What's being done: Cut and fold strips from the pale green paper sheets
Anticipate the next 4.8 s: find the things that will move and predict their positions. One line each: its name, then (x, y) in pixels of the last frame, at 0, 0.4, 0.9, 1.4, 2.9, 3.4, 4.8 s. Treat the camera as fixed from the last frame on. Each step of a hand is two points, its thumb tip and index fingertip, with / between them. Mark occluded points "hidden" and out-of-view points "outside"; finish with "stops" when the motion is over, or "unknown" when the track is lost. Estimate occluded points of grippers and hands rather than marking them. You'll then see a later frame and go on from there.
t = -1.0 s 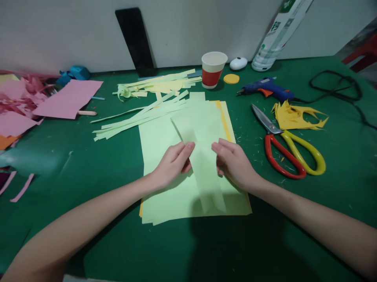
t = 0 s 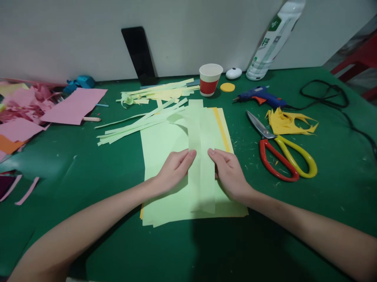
pale green paper strip with a curled end: (194, 157) (191, 149) (195, 146) (190, 141) (196, 140) (178, 132) (200, 170)
flat pale green paper strip: (207, 158) (206, 152) (209, 148) (209, 145) (211, 142) (222, 136) (228, 117)
left hand: (197, 151)/(185, 168) (193, 146)/(184, 166) (197, 150)/(185, 166) (193, 147)/(182, 165) (199, 152)/(189, 171) (191, 145)/(186, 166) (171, 180)/(153, 193)
right hand: (206, 149)/(217, 168) (200, 152)/(213, 167) (206, 150)/(215, 167) (202, 153)/(213, 167) (208, 148)/(218, 167) (215, 143)/(216, 162) (246, 111)/(258, 121)

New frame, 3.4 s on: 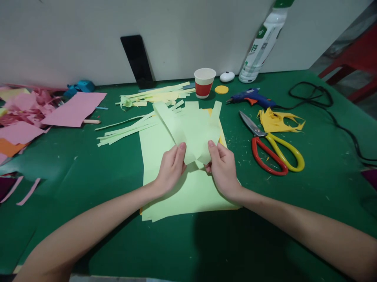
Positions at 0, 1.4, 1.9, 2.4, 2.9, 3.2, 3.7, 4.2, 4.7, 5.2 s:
pale green paper strip with a curled end: (174, 131) (195, 165) (163, 173) (139, 188) (170, 161) (180, 166) (158, 213) (160, 212) (171, 200) (165, 191)
flat pale green paper strip: (212, 133) (214, 118) stops
left hand: (186, 143)/(182, 163) (168, 174)/(152, 186) (216, 146)/(218, 158) (229, 150)/(248, 145) (225, 151)/(224, 150) (231, 160)/(226, 148) (222, 151)/(218, 161) (225, 153)/(220, 165) (224, 148)/(219, 166) (223, 154)/(220, 165)
right hand: (208, 140)/(210, 158) (234, 111)/(245, 119) (217, 129)/(217, 141) (227, 140)/(209, 148) (235, 150)/(230, 152) (233, 144)/(230, 152) (226, 159)/(224, 164) (223, 156)/(225, 165) (222, 147)/(229, 153) (218, 146)/(227, 163)

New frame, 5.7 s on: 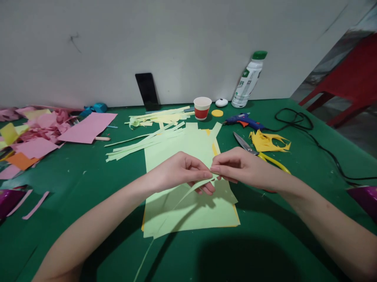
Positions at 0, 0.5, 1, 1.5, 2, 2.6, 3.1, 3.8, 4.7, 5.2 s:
pale green paper strip with a curled end: (176, 205) (173, 219) (175, 208) (173, 200) (171, 192) (179, 187) (204, 180) (216, 190) (232, 178) (215, 190)
left hand: (216, 175)/(215, 186) (215, 178)/(214, 192) (208, 190)/(210, 199) (217, 197)/(213, 207) (212, 187)/(207, 198) (217, 197)/(202, 200) (213, 192)/(200, 196) (218, 191)/(215, 203) (209, 185)/(203, 198) (217, 197)/(209, 208)
right hand: (208, 171)/(225, 182) (224, 165)/(244, 174) (226, 184)/(226, 194) (219, 192)/(240, 209) (225, 176)/(224, 185) (229, 190)/(250, 208) (245, 186)/(263, 200) (222, 196)/(230, 215) (242, 183)/(255, 204) (217, 192)/(225, 213)

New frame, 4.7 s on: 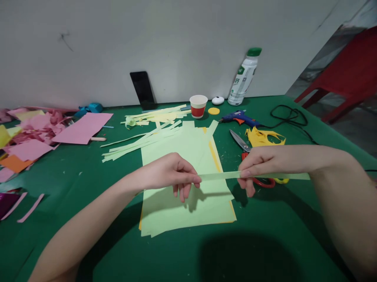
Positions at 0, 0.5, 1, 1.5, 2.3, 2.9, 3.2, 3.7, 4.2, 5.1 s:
pale green paper strip with a curled end: (227, 175) (210, 187) (224, 179) (240, 168) (220, 176) (268, 184) (262, 180) (268, 180) (258, 164) (268, 188)
left hand: (204, 182)/(198, 195) (212, 194)/(204, 206) (204, 187)/(196, 195) (192, 173)/(188, 182) (206, 177)/(207, 182) (204, 174)/(208, 177) (201, 175)/(202, 178) (196, 174)/(200, 180) (179, 157)/(181, 160) (203, 179)/(207, 187)
right hand: (236, 179)/(249, 200) (211, 189)/(220, 210) (231, 185)/(245, 203) (251, 174)/(261, 193) (219, 179)/(226, 193) (208, 175)/(221, 188) (208, 175)/(220, 187) (220, 177)/(242, 190) (242, 169)/(254, 178) (213, 181)/(236, 192)

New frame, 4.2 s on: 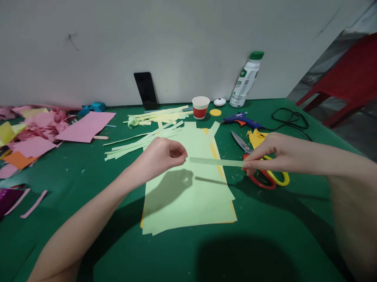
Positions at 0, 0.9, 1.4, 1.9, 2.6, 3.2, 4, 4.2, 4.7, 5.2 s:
pale green paper strip with a curled end: (259, 165) (269, 188) (264, 169) (263, 173) (272, 180) (260, 166) (245, 157) (237, 164) (231, 165) (216, 171)
left hand: (182, 156)/(184, 160) (205, 178)/(209, 187) (190, 162)/(192, 168) (187, 152)/(189, 154) (197, 167)/(200, 173) (178, 146)/(178, 150) (203, 170)/(199, 181) (200, 167)/(196, 178) (188, 158)/(183, 168) (201, 174)/(199, 181)
right hand: (244, 169)/(256, 178) (215, 181)/(238, 191) (232, 170)/(247, 183) (231, 172)/(250, 185) (219, 174)/(242, 184) (227, 168)/(234, 178) (212, 168)/(209, 172) (218, 164)/(218, 169) (232, 164)/(235, 172) (219, 171)/(216, 174)

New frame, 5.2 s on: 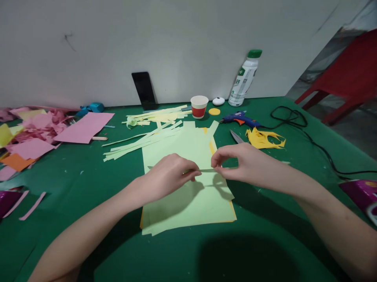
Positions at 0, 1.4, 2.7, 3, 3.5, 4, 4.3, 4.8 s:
pale green paper strip with a curled end: (215, 170) (207, 172) (192, 161) (186, 157) (198, 172) (198, 173) (194, 166) (185, 154)
left hand: (199, 173)/(198, 181) (200, 172)/(204, 179) (184, 163)/(182, 172) (185, 160)/(184, 169) (194, 174)/(195, 187) (196, 173)/(197, 185) (191, 167)/(188, 176) (181, 158)/(180, 167)
right hand: (218, 171)/(215, 174) (219, 172)/(219, 177) (242, 155)/(246, 160) (241, 139)/(244, 144) (201, 171)/(201, 177) (203, 173)/(204, 176) (219, 166)/(224, 171) (236, 150)/(242, 153)

